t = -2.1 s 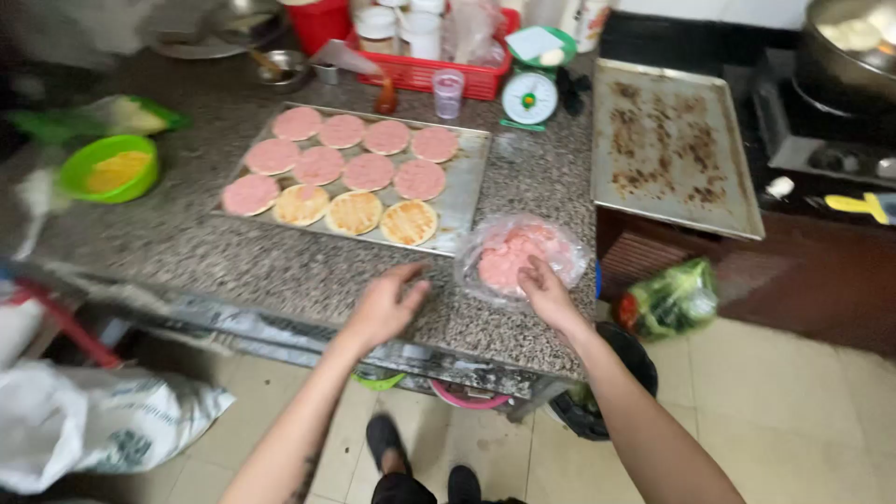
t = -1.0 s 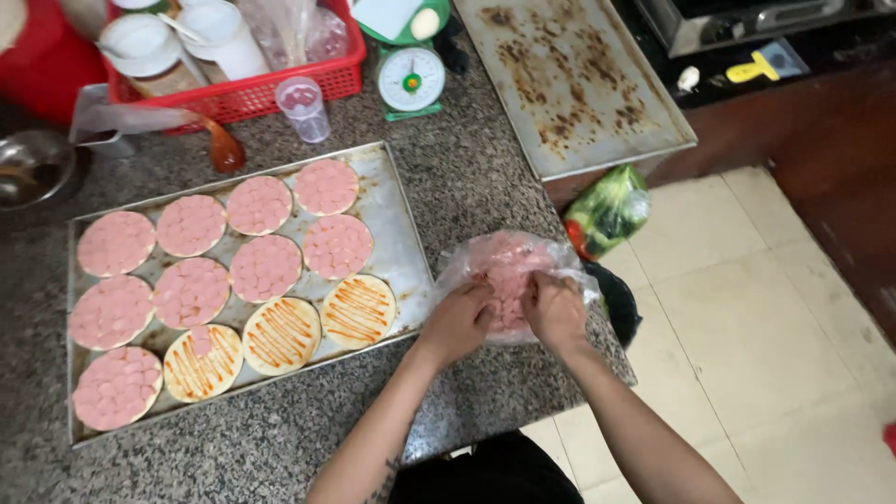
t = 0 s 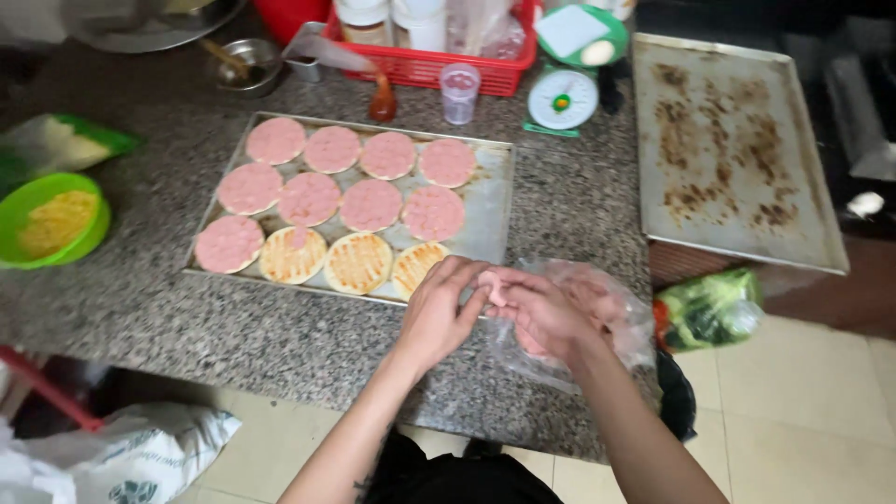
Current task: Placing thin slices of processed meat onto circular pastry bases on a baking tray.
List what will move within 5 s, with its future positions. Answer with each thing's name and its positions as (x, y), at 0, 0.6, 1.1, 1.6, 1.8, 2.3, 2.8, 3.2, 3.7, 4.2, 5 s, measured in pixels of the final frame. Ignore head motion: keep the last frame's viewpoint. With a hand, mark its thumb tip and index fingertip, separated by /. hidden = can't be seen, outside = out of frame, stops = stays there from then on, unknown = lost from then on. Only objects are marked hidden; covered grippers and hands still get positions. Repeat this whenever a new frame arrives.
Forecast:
handful of pink meat slices: (494, 287) (381, 257) (346, 254) (352, 263) (356, 264) (351, 262) (334, 253) (341, 251) (354, 252) (360, 260) (353, 261)
left hand: (484, 293)/(490, 267) (365, 256)/(363, 252) (281, 247)/(286, 251) (314, 259)/(311, 263) (312, 259)/(306, 265) (314, 259)/(305, 264) (316, 245)/(321, 246) (311, 245)/(313, 252) (295, 248)/(297, 255) (312, 264)/(307, 271) (315, 255)/(311, 255)
right hand: (500, 293)/(487, 271) (391, 254)/(389, 251) (339, 242)/(348, 244) (348, 255)/(353, 253) (352, 252)/(360, 255) (349, 248)/(353, 255) (343, 241)/(342, 251) (323, 255)/(334, 255) (345, 253)/(354, 249) (354, 261)/(363, 259) (338, 275)/(340, 264)

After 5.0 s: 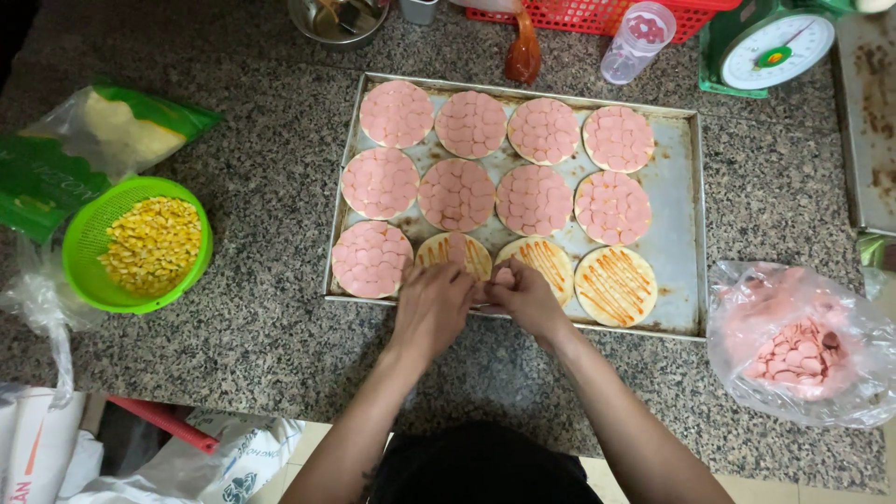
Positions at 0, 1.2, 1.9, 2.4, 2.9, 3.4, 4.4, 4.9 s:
handful of pink meat slices: (503, 279) (509, 278) (476, 272) (493, 268) (491, 264) (483, 262) (473, 265) (476, 266)
left hand: (477, 287)/(467, 284) (451, 293)/(441, 302) (460, 284)/(462, 276) (437, 246)/(432, 252) (435, 243)/(424, 249) (434, 244)/(421, 252) (461, 262)/(458, 260) (435, 258)/(428, 262)
right hand: (485, 296)/(484, 282) (501, 277)/(506, 273) (483, 266)/(472, 258) (491, 258)/(486, 263) (497, 258)/(490, 252) (485, 257)/(485, 256) (479, 253)/(472, 260) (487, 250)/(477, 264)

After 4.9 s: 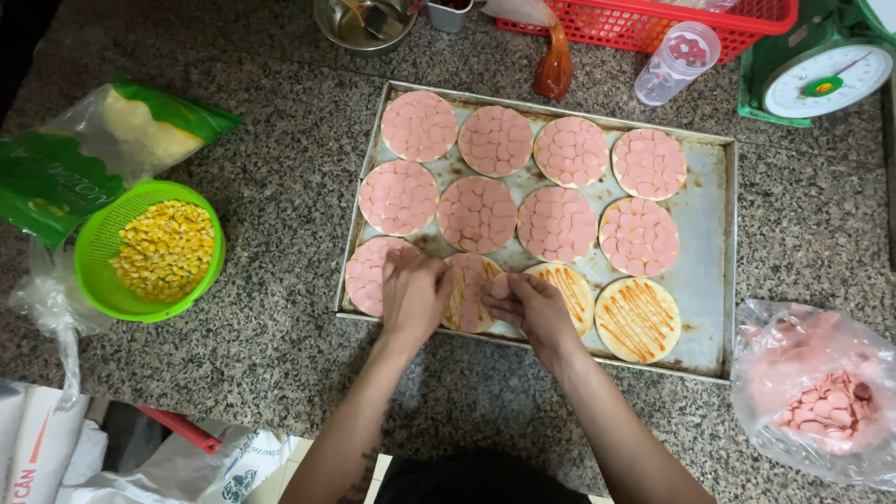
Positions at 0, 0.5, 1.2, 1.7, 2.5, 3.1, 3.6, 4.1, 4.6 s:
handful of pink meat slices: (497, 288) (496, 291) (488, 294) (486, 291) (488, 295) (475, 309) (482, 300) (477, 303) (464, 305)
left hand: (453, 274)/(445, 278) (441, 263)/(429, 267) (485, 288)/(481, 284) (427, 276)/(423, 277) (434, 278)/(421, 282) (455, 301)/(451, 295) (439, 286)/(431, 295) (434, 292)/(419, 291) (453, 306)/(446, 309)
right hand: (510, 273)/(498, 286) (506, 278)/(500, 283) (492, 278)/(482, 287) (490, 283)/(486, 284) (491, 286)/(491, 285) (477, 309)/(471, 298) (483, 303)/(482, 289) (477, 303)/(477, 296) (467, 306)/(464, 294)

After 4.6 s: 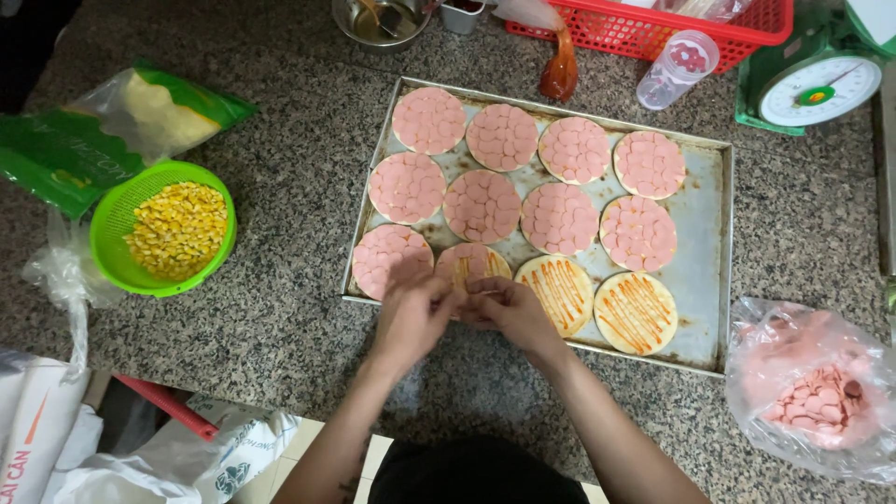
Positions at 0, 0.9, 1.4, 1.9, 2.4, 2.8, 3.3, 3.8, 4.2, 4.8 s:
handful of pink meat slices: hidden hidden hidden hidden hidden (837, 423) (881, 422) (817, 376) (886, 407) (793, 381)
left hand: (459, 300)/(451, 304) (448, 290)/(436, 300) (488, 303)/(470, 314) (705, 376)/(684, 386) (783, 436)/(769, 428) (768, 435)/(752, 423) (778, 426)/(763, 424) (769, 424)/(754, 421) (783, 429)/(765, 425) (864, 438)/(861, 415)
right hand: (472, 300)/(469, 289) (494, 291)/(488, 288) (624, 301)/(613, 291) (874, 434)/(865, 416) (796, 431)/(805, 402) (834, 435)/(825, 412) outside/(879, 399) (800, 379)/(802, 357) (884, 406)/(860, 382) (812, 375)/(790, 358)

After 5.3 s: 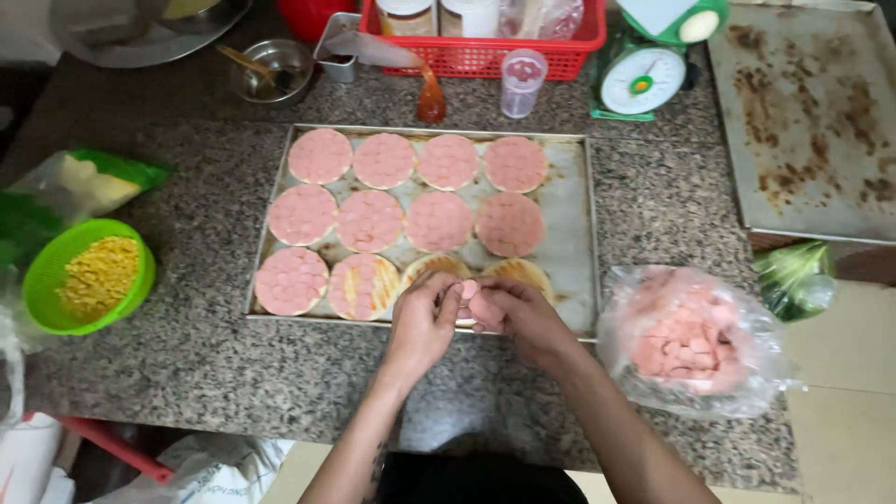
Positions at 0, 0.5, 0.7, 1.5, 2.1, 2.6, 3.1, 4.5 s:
handful of pink meat slices: (480, 304) (400, 292) (395, 290) (403, 290) (402, 296) (405, 298) (395, 310) (410, 291)
left hand: (460, 292)/(464, 290) (381, 275)/(382, 266) (378, 274)/(375, 268) (356, 285)/(355, 281) (357, 313)/(352, 314) (360, 305)/(351, 306) (362, 284)/(362, 280) (365, 274)/(361, 278)
right hand: (484, 290)/(475, 283) (412, 272)/(405, 280) (402, 272)/(396, 278) (404, 263)/(396, 275) (402, 276)/(403, 279) (402, 277)/(401, 280) (392, 289)/(389, 287) (410, 269)/(406, 276)

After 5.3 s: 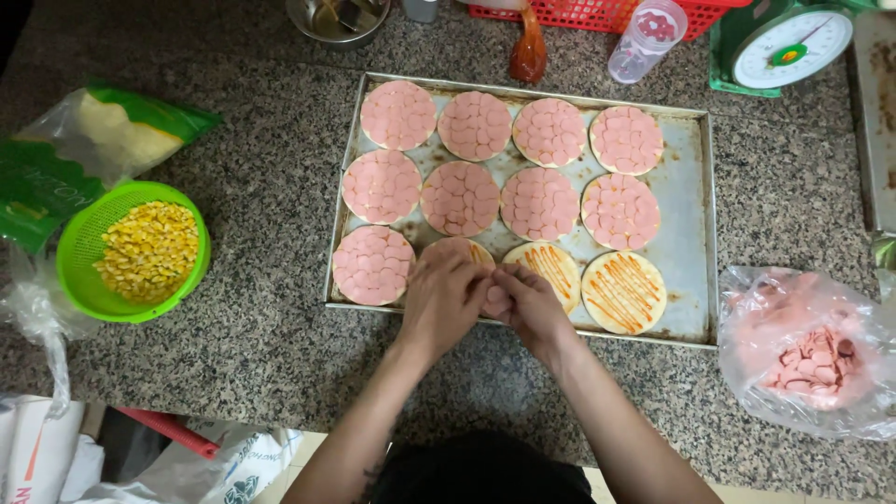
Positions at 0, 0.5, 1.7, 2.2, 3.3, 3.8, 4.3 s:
left hand: (491, 280)/(484, 279) (475, 281)/(470, 280) (439, 271)/(431, 267) (473, 286)/(467, 283) (438, 286)/(427, 290) (442, 278)/(437, 282) (434, 270)/(430, 263)
right hand: (499, 270)/(494, 270) (499, 265)/(495, 269) (500, 274)/(496, 276) (479, 288)/(475, 278) (488, 287)/(482, 281) (478, 288)/(471, 281) (486, 287)/(483, 284)

